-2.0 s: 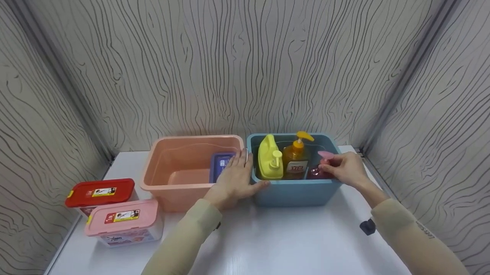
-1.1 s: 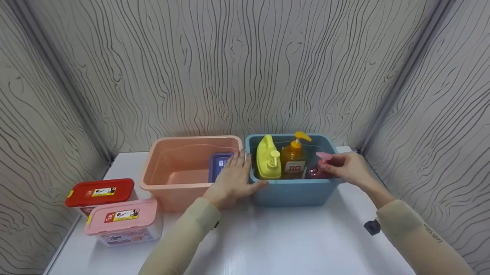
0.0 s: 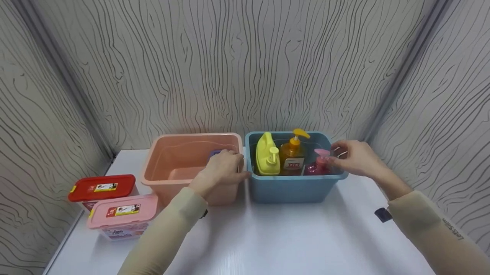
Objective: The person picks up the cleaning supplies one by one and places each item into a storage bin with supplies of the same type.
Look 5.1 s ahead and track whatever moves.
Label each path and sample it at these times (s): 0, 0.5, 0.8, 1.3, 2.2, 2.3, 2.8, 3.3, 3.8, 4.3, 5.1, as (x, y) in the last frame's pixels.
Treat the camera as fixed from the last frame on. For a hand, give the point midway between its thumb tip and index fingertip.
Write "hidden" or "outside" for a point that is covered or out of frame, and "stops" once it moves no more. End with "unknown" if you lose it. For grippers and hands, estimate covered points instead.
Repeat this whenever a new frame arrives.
detergent box with pink lid: (124, 217) (124, 217) (124, 217) (124, 217) (124, 217) (124, 217) (124, 217) (124, 217) (124, 217) (124, 217) (135, 210)
left hand: (252, 177) (242, 172) (233, 172) (219, 171) (196, 172) (192, 172) (172, 174) (161, 190) (159, 202) (153, 217) (158, 214)
right hand: (333, 161) (319, 160) (310, 163) (287, 165) (251, 171) (247, 172) (237, 178) (236, 179) stops

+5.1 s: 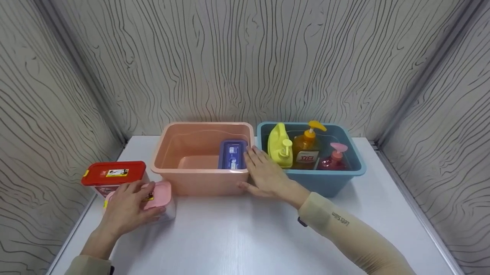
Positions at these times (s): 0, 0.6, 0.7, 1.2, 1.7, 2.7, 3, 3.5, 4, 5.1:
detergent box with pink lid: (142, 202) (150, 209) (151, 209) (152, 205) (153, 206) (161, 202) (164, 200) (171, 192) (180, 178) (191, 139)
left hand: (167, 202) (172, 204) (172, 205) (168, 208) (167, 210) (174, 208) (174, 206) (177, 198) (177, 184) (194, 145)

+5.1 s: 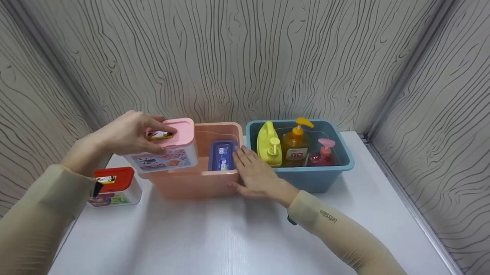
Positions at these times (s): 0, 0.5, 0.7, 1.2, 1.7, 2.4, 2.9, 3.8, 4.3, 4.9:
detergent box with pink lid: (161, 146) (173, 142) (176, 143) (179, 143) (179, 143) (180, 147) (182, 154) (185, 156) stops
left hand: (180, 148) (192, 146) (195, 146) (196, 146) (195, 146) (195, 150) (197, 158) (197, 158) stops

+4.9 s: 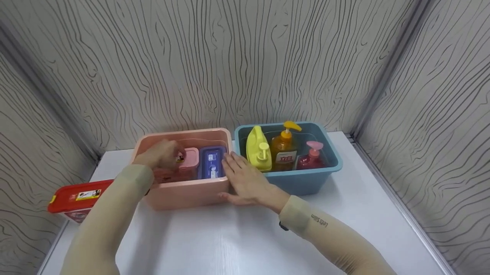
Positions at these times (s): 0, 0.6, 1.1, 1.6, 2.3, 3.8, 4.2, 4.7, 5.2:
left hand: (189, 168) (187, 165) (181, 159) (167, 158) (148, 164) (113, 197) (113, 199) (113, 197) (114, 193)

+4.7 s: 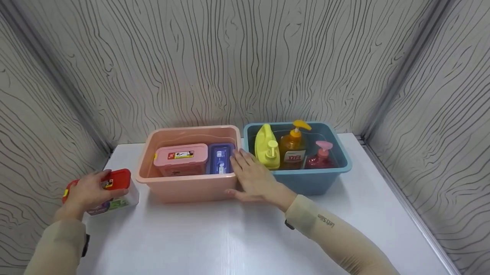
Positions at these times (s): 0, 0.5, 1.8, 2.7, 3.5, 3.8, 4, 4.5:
detergent box with red lid: (102, 192) (102, 192) (102, 193) (103, 193) (100, 194) (96, 189) (96, 187) (96, 183)
left hand: (124, 188) (125, 184) (120, 190) (120, 189) (115, 189) (112, 182) (111, 179) (111, 174)

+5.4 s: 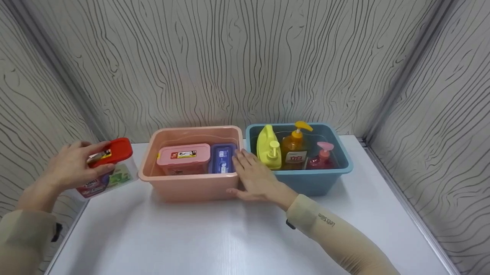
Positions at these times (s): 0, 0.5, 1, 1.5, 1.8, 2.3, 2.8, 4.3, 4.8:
detergent box with red lid: (103, 168) (101, 160) (108, 154) (123, 149) (131, 147) (148, 145) (165, 143) (180, 156) (181, 159)
left hand: (116, 162) (113, 154) (124, 148) (139, 144) (148, 142) (166, 141) (182, 140) (199, 152) (197, 157)

